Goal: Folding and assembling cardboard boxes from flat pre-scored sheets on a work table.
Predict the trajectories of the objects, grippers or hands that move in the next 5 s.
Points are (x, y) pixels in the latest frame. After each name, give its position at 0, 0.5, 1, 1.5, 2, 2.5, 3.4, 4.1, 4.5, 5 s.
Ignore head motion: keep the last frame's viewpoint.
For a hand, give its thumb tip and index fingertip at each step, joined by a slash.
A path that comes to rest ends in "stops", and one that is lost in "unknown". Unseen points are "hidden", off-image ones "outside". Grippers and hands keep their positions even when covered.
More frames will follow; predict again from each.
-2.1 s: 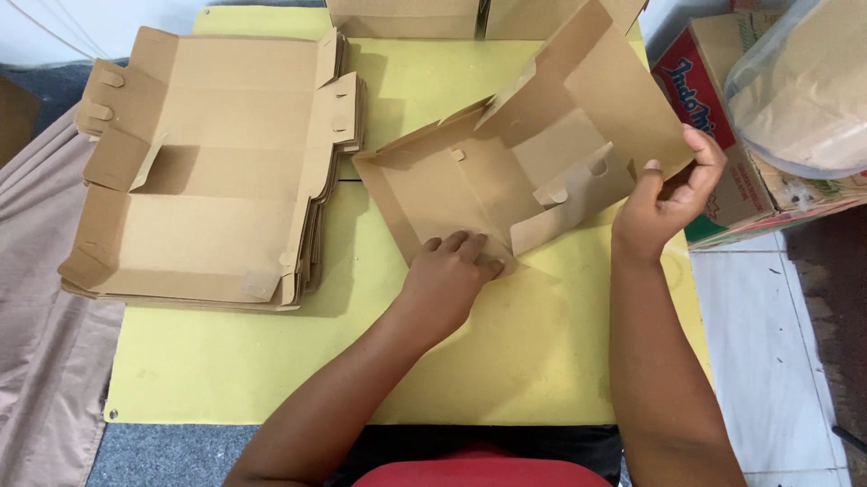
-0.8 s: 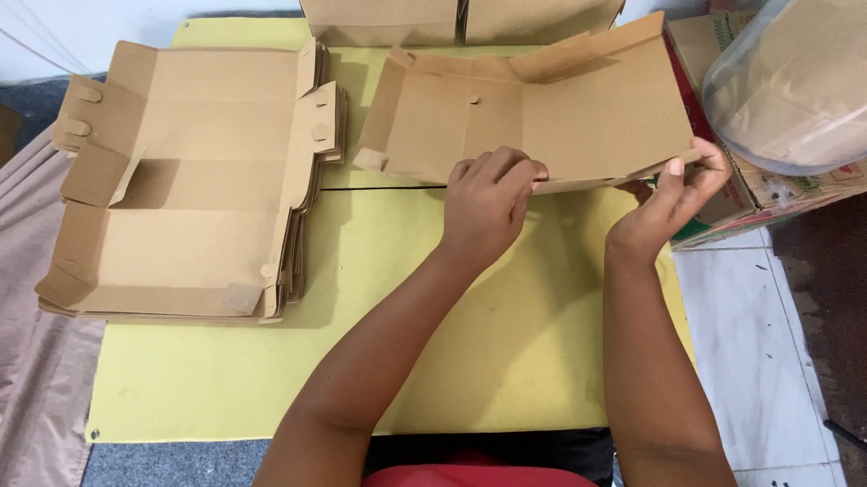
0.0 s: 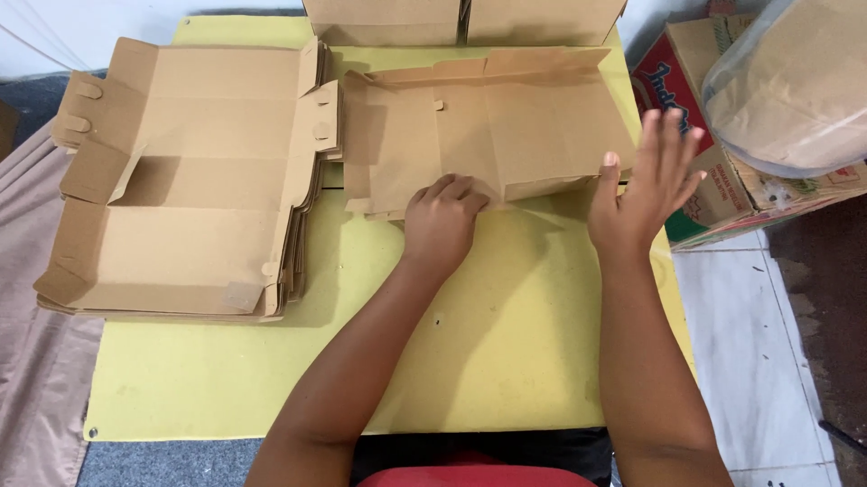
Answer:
brown cardboard box blank: (490, 133) (481, 119) (493, 105) (483, 108) (500, 123) (475, 151) (487, 152) (481, 148) (472, 155) (478, 165)
left hand: (461, 209)/(482, 208) (466, 180)/(481, 171) (462, 188)/(435, 123) (439, 164)/(448, 146) (443, 170)/(459, 152) (438, 170)/(407, 135) (452, 191)/(432, 139) (415, 193)/(406, 152) (418, 205)/(424, 184) (465, 191)/(447, 143)
right hand: (612, 156)/(654, 112) (550, 196)/(571, 207) (601, 164)/(584, 169) (582, 231)/(557, 193) (527, 197)/(539, 142) (492, 251)/(497, 186) (516, 217)/(542, 162) (511, 213)/(520, 171) (499, 226)/(502, 179) (503, 224)/(500, 193)

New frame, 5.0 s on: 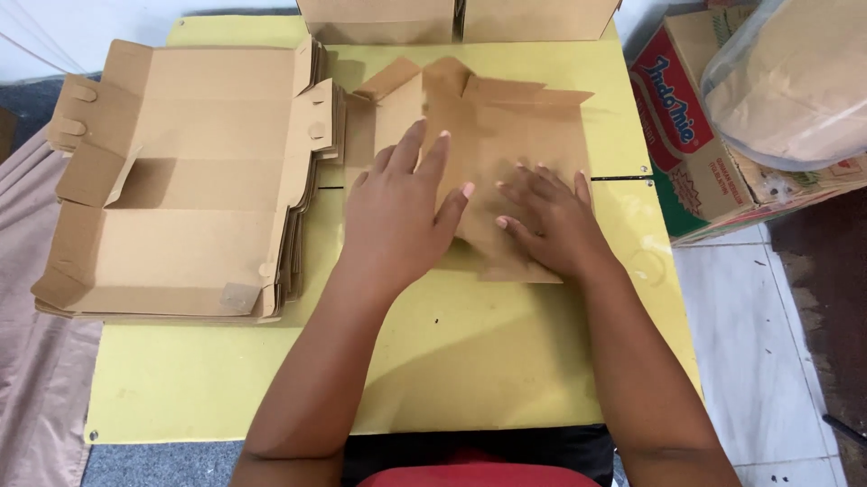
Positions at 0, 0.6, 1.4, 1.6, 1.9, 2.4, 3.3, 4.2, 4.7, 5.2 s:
brown cardboard box blank: (474, 162) (470, 161) (480, 153) (491, 140) (514, 133) (484, 163) (488, 133) (482, 134) stops
left hand: (460, 189)/(442, 140) (480, 232)/(469, 205) (478, 231)/(473, 240) (491, 217)/(493, 220) (523, 216)/(529, 216) (498, 234)/(497, 233) (498, 202)/(497, 200) (488, 197)/(484, 194) stops
right hand: (501, 222)/(498, 190) (516, 261)/(511, 225) (548, 197)/(551, 187) (568, 179)/(570, 171) (609, 157)/(593, 158) (552, 198)/(552, 180) (541, 183)/(545, 181) (512, 195)/(522, 189) (501, 203)/(508, 200) (498, 205)/(503, 204)

